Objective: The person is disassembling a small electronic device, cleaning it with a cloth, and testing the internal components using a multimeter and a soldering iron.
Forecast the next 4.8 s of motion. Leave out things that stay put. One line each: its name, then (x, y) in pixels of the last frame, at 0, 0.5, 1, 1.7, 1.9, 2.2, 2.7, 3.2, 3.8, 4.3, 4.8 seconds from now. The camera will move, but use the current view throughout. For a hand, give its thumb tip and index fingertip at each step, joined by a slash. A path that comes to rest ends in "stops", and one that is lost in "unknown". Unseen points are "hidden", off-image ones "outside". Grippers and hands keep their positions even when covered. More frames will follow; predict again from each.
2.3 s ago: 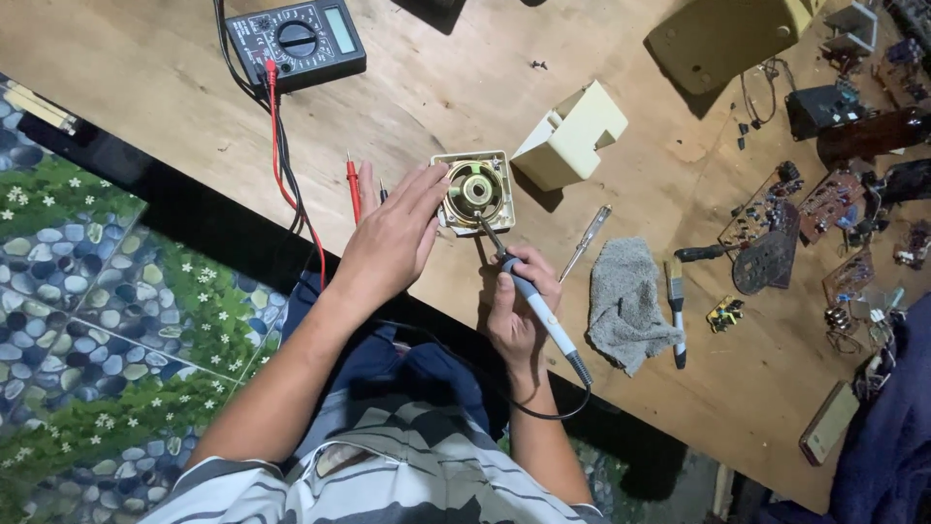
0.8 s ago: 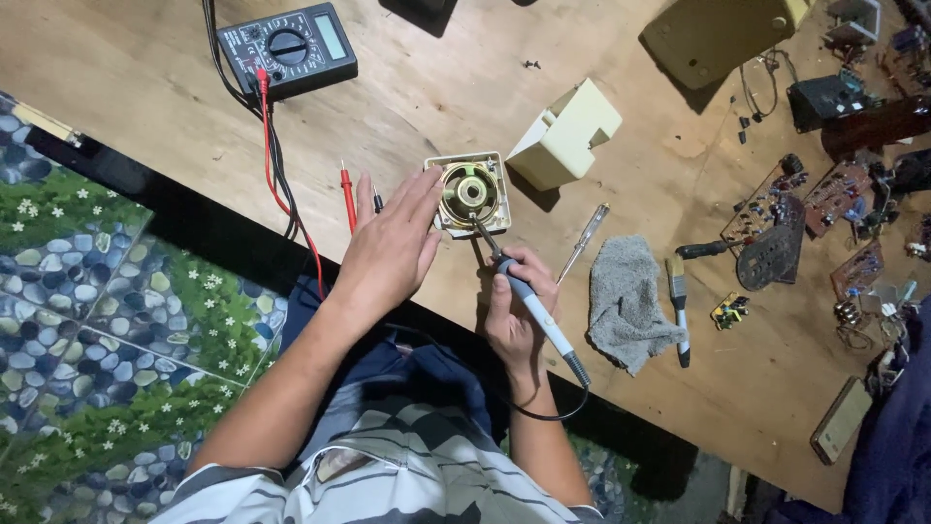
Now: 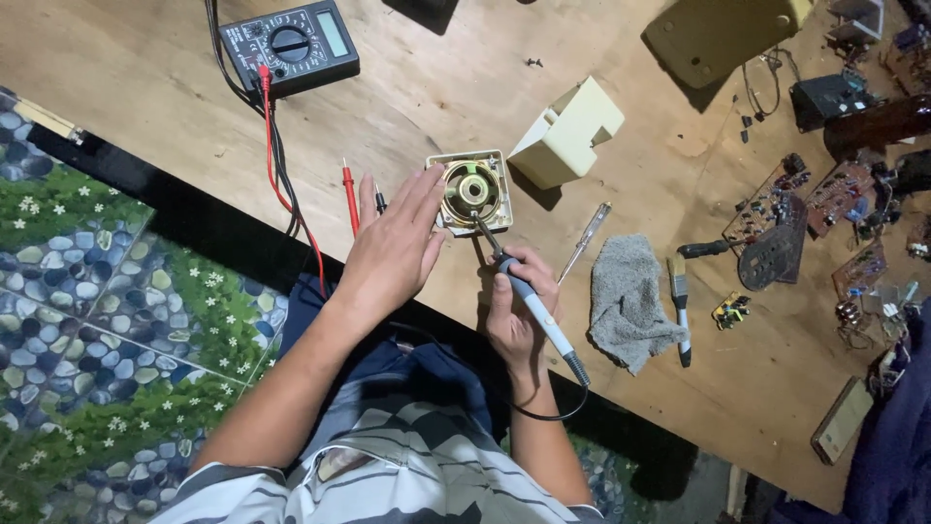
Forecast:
blue-grey soldering iron: (532, 301) (531, 302) (529, 301) (529, 303) (531, 303) (531, 303) (530, 304) (530, 305) (529, 305) (528, 304) (509, 311)
right hand: (502, 273)/(515, 267) (501, 274)/(514, 267) (498, 274)/(511, 268) (498, 274)/(512, 269) (499, 274)/(512, 267) (500, 274)/(513, 269) (499, 274)/(513, 267) (499, 275)/(512, 268) (498, 273)/(511, 268) (498, 274)/(512, 270) (481, 275)/(491, 267)

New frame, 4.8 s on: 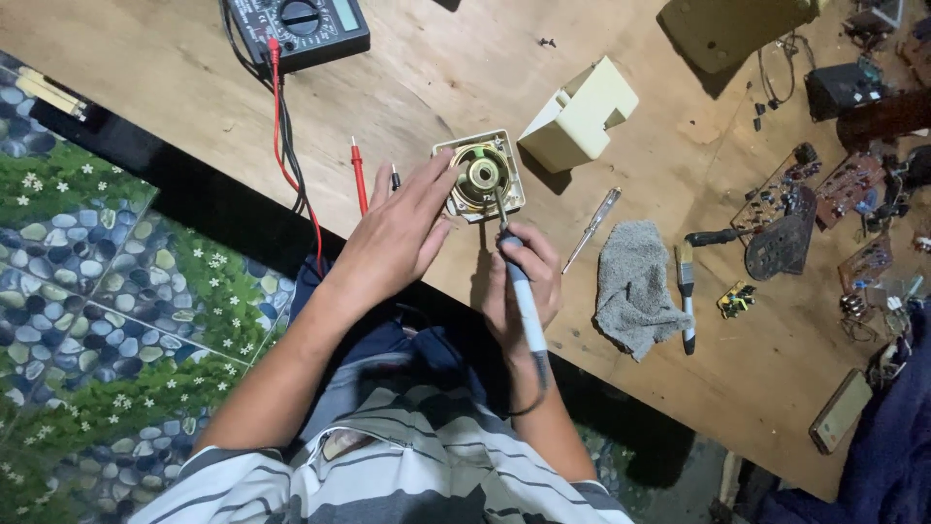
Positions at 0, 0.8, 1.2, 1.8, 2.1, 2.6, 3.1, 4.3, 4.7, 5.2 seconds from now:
blue-grey soldering iron: (522, 291) (318, 120) (328, 121) stops
red multimeter probe: (359, 175) (359, 175) (359, 175) (357, 185) (363, 185) (395, 219) (452, 257) (475, 250) (460, 225) (467, 206)
black multimeter probe: (396, 180) (396, 180) (396, 180) (441, 219) (454, 211) (453, 204) (483, 230) (522, 220) stops
left hand: (449, 227)/(461, 167) (263, 291)/(287, 271) (352, 224)/(319, 223) (376, 224)/(362, 235) (374, 237)/(360, 221) (399, 251)/(383, 248) (447, 298)/(433, 294) (482, 280)/(475, 277) (437, 216)/(445, 237) (451, 187)/(446, 209)
right hand: (496, 253)/(507, 246) (343, 112)/(327, 89) (409, 206)/(397, 182) (434, 254)/(414, 238) (428, 249)/(423, 235) (414, 242)/(417, 221) (442, 262)/(445, 253) (483, 250)/(490, 233) (522, 235)/(534, 224) (531, 232)/(528, 220)

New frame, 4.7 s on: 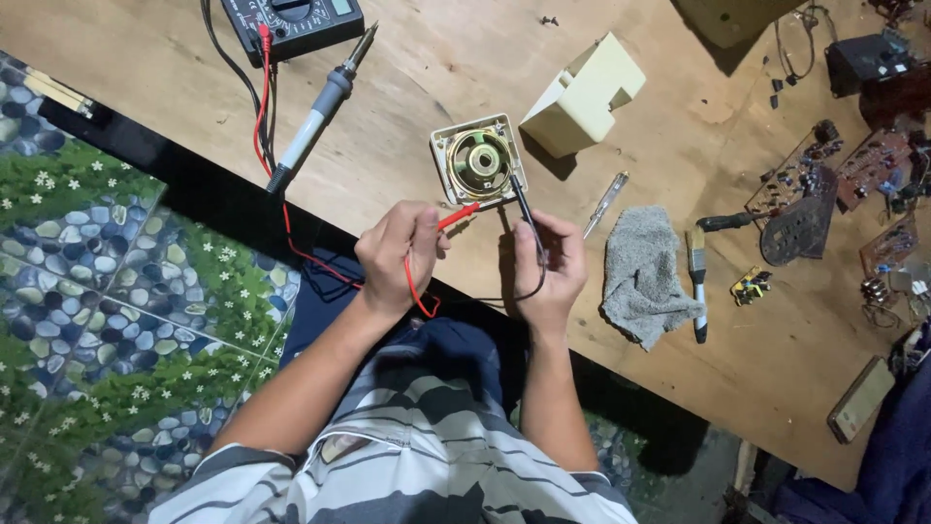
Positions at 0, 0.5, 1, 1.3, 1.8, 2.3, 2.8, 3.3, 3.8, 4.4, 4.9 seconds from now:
red multimeter probe: (457, 217) (467, 195) (464, 189) (472, 193) (469, 189) (472, 189) (465, 189) (474, 186) (478, 184) stops
left hand: (432, 209)/(441, 230) (446, 178)/(443, 201) (444, 171)/(439, 197) (467, 175)/(447, 205) (482, 166)/(451, 198) (476, 165)/(456, 201) (449, 160)/(438, 207) (457, 161)/(445, 207) (463, 165)/(452, 213) stops

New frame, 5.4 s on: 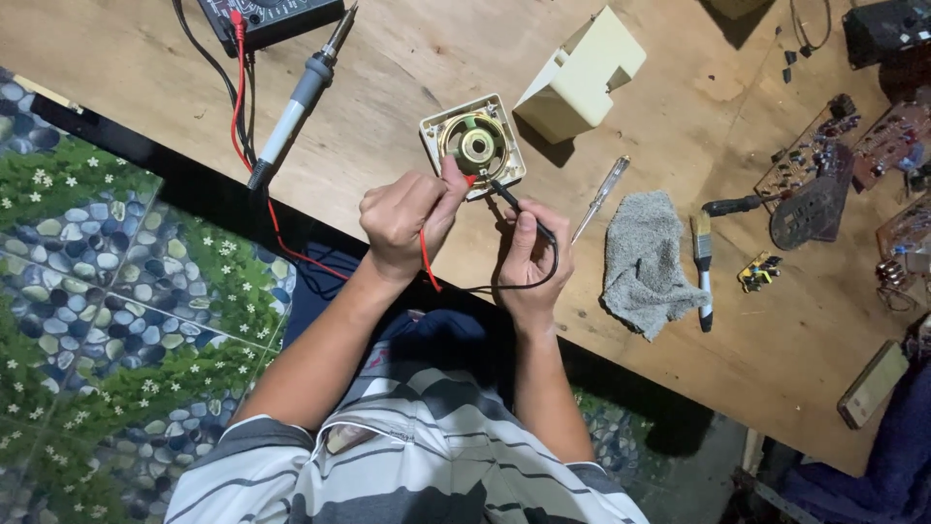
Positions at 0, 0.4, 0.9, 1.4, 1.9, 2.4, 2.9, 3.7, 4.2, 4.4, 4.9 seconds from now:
red multimeter probe: (461, 182) (467, 184) (448, 180) (438, 174) (370, 160) (357, 156) stops
black multimeter probe: (512, 201) (512, 201) (509, 200) (508, 203) (405, 167) (400, 132) (396, 148) stops
cream plastic speaker housing: (579, 77) (579, 77) (579, 77) (579, 77) (579, 77) (579, 77) (579, 77) (600, 106) (586, 168) (604, 171) (625, 150)
left hand: (444, 160)/(440, 207) (451, 161)/(445, 210) (425, 153)/(423, 197) (415, 148)/(413, 189) (372, 141)/(364, 174) (351, 166)/(338, 151) (342, 216)/(340, 166) (421, 234)/(408, 209) (439, 234)/(423, 199) (436, 233)/(424, 201) (456, 249)/(455, 246)
right hand: (529, 212)/(523, 202) (530, 212)/(522, 202) (526, 214)/(519, 205) (522, 215)/(519, 206) (397, 204)/(390, 178) (405, 187)/(384, 132) (553, 176)/(608, 134) (561, 152)/(669, 56) (581, 212)/(640, 136) (594, 218)/(671, 142) (605, 213)/(682, 152)

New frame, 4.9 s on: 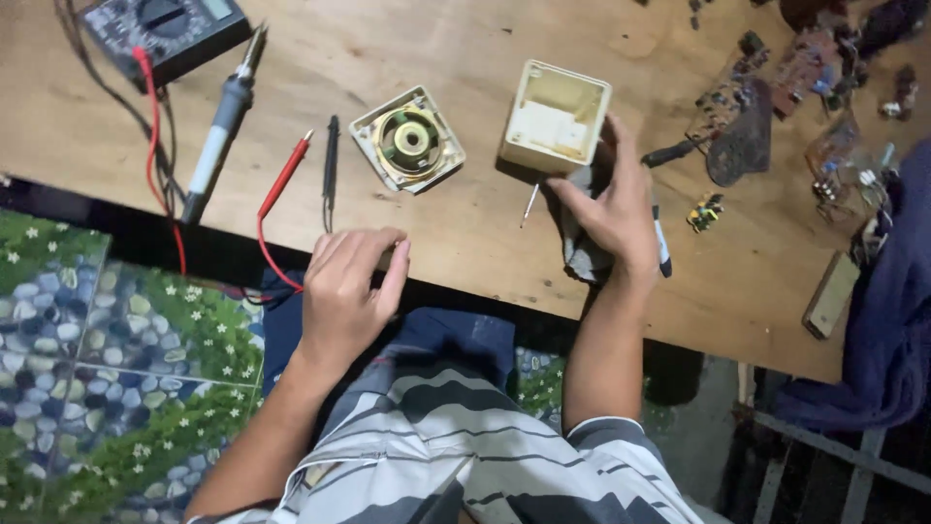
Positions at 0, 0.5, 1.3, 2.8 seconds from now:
gold mobile phone: (831, 295) (831, 295) (852, 289) (851, 282)
left hand: (408, 243)/(405, 239) (426, 264)/(425, 258) (482, 302)/(481, 298) (486, 301)/(485, 298)
right hand: (547, 182)/(605, 111) (761, 217)/(827, 192) (819, 287)/(870, 294) (822, 272)/(883, 277)

